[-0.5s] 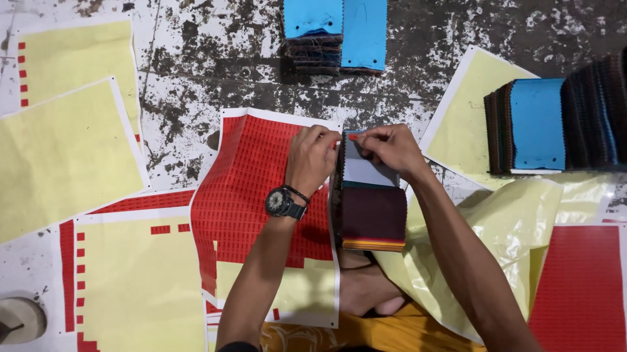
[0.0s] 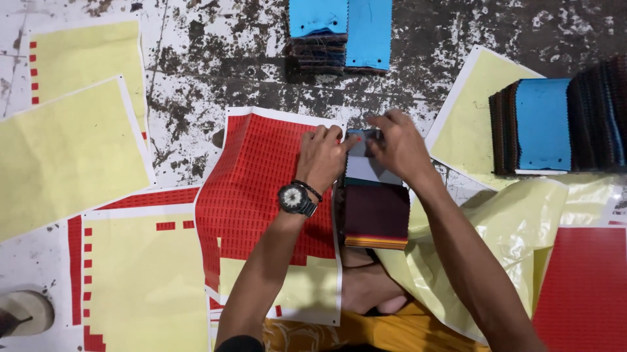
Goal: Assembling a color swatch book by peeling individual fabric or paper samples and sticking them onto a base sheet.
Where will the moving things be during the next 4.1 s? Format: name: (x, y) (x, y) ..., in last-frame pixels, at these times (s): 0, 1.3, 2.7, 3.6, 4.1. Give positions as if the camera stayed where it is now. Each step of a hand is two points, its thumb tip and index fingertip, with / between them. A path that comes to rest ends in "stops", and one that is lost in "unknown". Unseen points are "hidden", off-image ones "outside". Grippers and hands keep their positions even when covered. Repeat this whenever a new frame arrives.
left hand: (341, 146)/(354, 142) (337, 140)/(348, 124) (355, 119)/(368, 116) (365, 127)/(369, 117) (347, 121)/(352, 117)
right hand: (371, 144)/(367, 123) (368, 144)/(362, 144) (360, 166)/(353, 158) (362, 166)/(359, 168) (355, 161)/(352, 156)

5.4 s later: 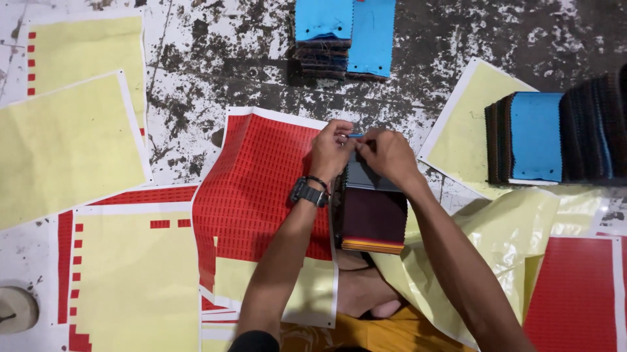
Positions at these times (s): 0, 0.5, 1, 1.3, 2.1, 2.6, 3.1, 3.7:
small red sticker: hidden hidden hidden hidden hidden hidden (333, 168) (348, 163)
left hand: (352, 141)/(351, 126) (352, 145)/(349, 127) (354, 144)/(348, 129) (356, 145)/(347, 130) (341, 137)/(342, 126) (342, 133)/(342, 125) (338, 119)/(351, 117) (338, 112)/(342, 109)
right hand: (360, 148)/(359, 144) (364, 144)/(361, 143) (363, 147)/(361, 145) (375, 145)/(377, 130) (377, 152)/(374, 149) (373, 154)/(372, 140) (354, 171)/(351, 164) (358, 168)/(353, 165)

